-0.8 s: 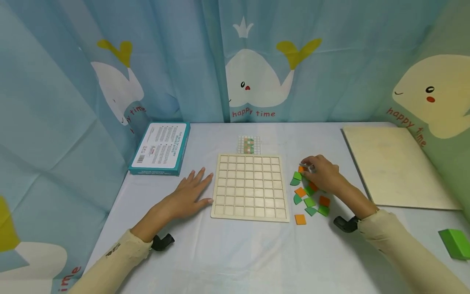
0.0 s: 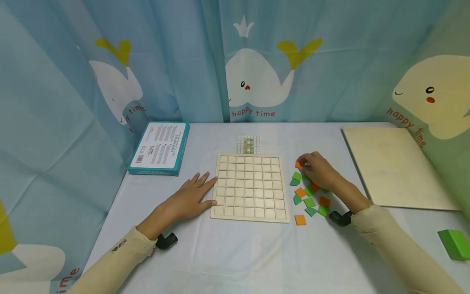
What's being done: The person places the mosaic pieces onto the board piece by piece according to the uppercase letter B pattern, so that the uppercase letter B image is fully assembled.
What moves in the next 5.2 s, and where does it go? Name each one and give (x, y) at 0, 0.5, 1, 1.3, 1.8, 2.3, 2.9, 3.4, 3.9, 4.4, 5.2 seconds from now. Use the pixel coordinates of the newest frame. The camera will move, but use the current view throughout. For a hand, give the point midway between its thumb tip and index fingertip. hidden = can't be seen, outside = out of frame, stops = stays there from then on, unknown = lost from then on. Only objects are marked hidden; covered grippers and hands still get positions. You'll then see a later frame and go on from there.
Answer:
orange square tile: (299, 164) (285, 155) (252, 161) (243, 164) (240, 166) stops
light green square tile: (297, 176) (297, 176) (297, 176) (297, 176) (297, 176) (297, 174) (297, 173) (295, 167) (291, 164) (264, 165) (249, 166)
right hand: (309, 166) (295, 156) (261, 163) (252, 165) (250, 169) (285, 165) (309, 170) (304, 168) (300, 164) (275, 165) (259, 170)

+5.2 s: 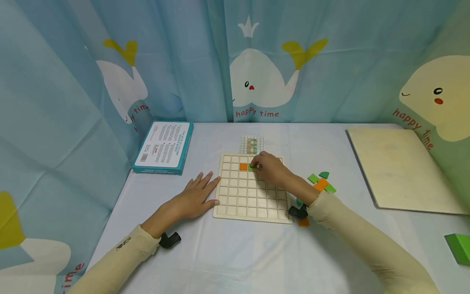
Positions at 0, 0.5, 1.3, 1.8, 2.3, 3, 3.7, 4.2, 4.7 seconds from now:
teal quarter-circle tile: (324, 175) (324, 173) (324, 171) (324, 168) (320, 165) (268, 166) (260, 167) stops
right hand: (262, 170) (297, 165) (332, 172) (333, 169) (329, 164) (279, 166) (268, 170) (274, 169) (321, 172)

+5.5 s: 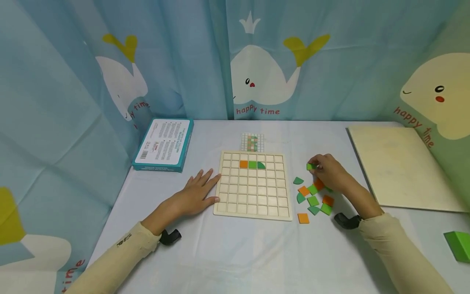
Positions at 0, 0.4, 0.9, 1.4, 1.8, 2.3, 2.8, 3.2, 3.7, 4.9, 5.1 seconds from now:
light green square tile: (311, 167) (295, 160) (257, 168) (243, 172) stops
orange square tile: (323, 180) (323, 180) (323, 180) (323, 180) (323, 180) (323, 180) (320, 174) (315, 168) (304, 163) (260, 172) (260, 173)
right hand: (319, 167) (305, 161) (267, 169) (254, 175) (256, 174) (314, 168) (335, 176) (326, 169) (314, 163) (271, 174) (272, 177)

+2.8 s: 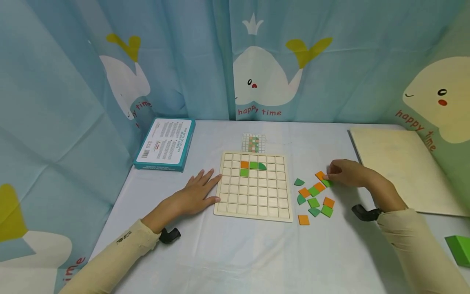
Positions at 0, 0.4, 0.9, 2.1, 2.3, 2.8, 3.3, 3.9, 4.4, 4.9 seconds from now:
orange square tile: (321, 176) (316, 170) (305, 164) (261, 173) stops
orange square tile: (319, 187) (319, 187) (319, 187) (319, 187) (319, 187) (319, 187) (318, 187) (312, 176) (302, 170) (268, 173)
right hand: (336, 178) (327, 171) (315, 165) (272, 175) (273, 178) (303, 174) (330, 189) (321, 177) (312, 170) (279, 175)

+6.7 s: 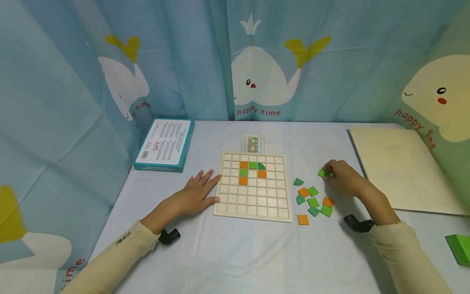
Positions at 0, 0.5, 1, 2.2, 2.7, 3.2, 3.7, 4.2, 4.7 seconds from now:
light green square tile: (322, 173) (319, 172) (291, 169) (252, 182) stops
teal quarter-circle tile: (298, 181) (298, 181) (298, 181) (298, 181) (298, 181) (296, 177) (296, 175) (290, 173) (262, 183)
right hand: (334, 175) (328, 173) (301, 170) (265, 184) (305, 179) (304, 180) (303, 179) (297, 176) (271, 186)

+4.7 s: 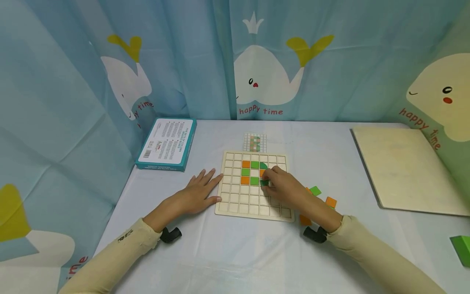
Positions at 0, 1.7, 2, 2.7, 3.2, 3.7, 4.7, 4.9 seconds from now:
light green square tile: (316, 190) (315, 190) (313, 186) (306, 179) (270, 180) (244, 188) stops
right hand: (273, 185) (325, 194) (324, 189) (314, 180) (279, 181) (256, 193) (313, 191) (316, 189)

